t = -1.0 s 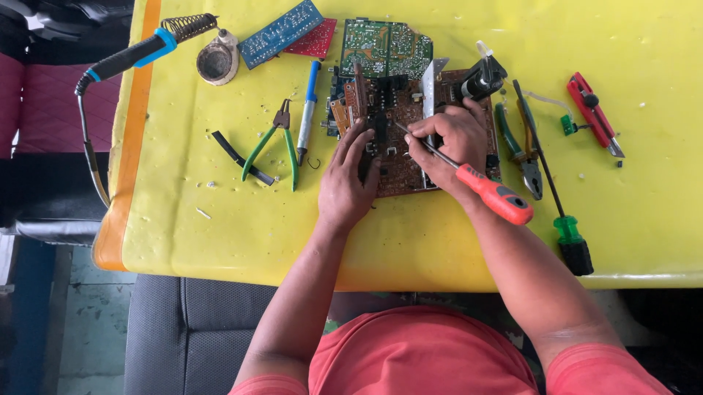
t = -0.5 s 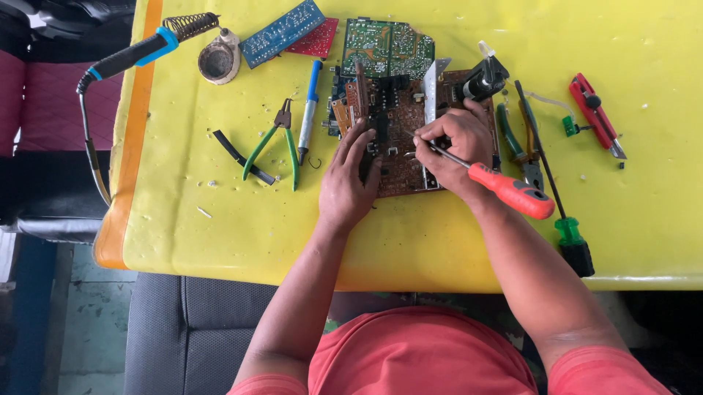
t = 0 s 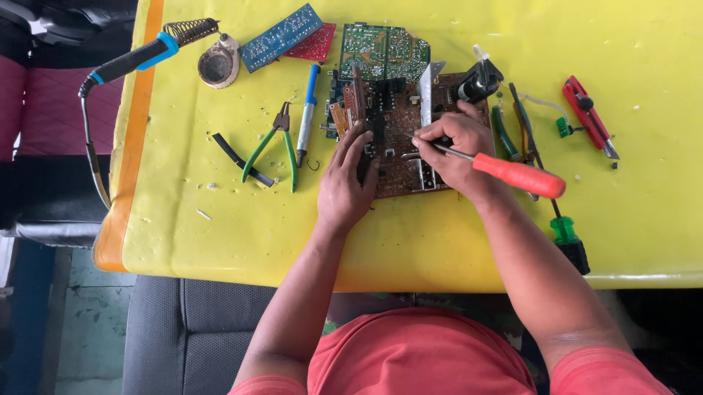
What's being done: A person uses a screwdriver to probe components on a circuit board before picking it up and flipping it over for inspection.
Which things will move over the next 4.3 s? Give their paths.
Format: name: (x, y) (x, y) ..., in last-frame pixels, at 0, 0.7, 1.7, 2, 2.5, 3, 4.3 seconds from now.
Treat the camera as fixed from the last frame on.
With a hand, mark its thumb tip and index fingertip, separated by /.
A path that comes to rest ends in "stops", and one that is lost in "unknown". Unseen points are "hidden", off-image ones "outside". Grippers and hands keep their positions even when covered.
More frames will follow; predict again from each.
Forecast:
red-handled screwdriver: (482, 163) (533, 78) (531, 110) (624, 105) (621, 106) (616, 103) (616, 103)
large brown circuit board with green underside: (409, 136) (409, 136) (401, 148) (416, 151) (434, 149) (452, 129) (411, 113)
red utility knife: (589, 115) (589, 115) (589, 115) (589, 115) (589, 115) (589, 115) (647, 102)
left hand: (376, 165)/(370, 133) (369, 161)/(375, 143) (368, 162)/(375, 148) (360, 171)/(379, 130) (359, 214)/(417, 173) (455, 117)/(465, 118) (320, 94)/(326, 89)
right hand: (417, 137)/(423, 140) (481, 104)/(473, 104) (537, 136)/(545, 116) (621, 127)/(632, 111) (619, 128)/(620, 111) (535, 174)/(537, 142) (658, 129)/(644, 114)

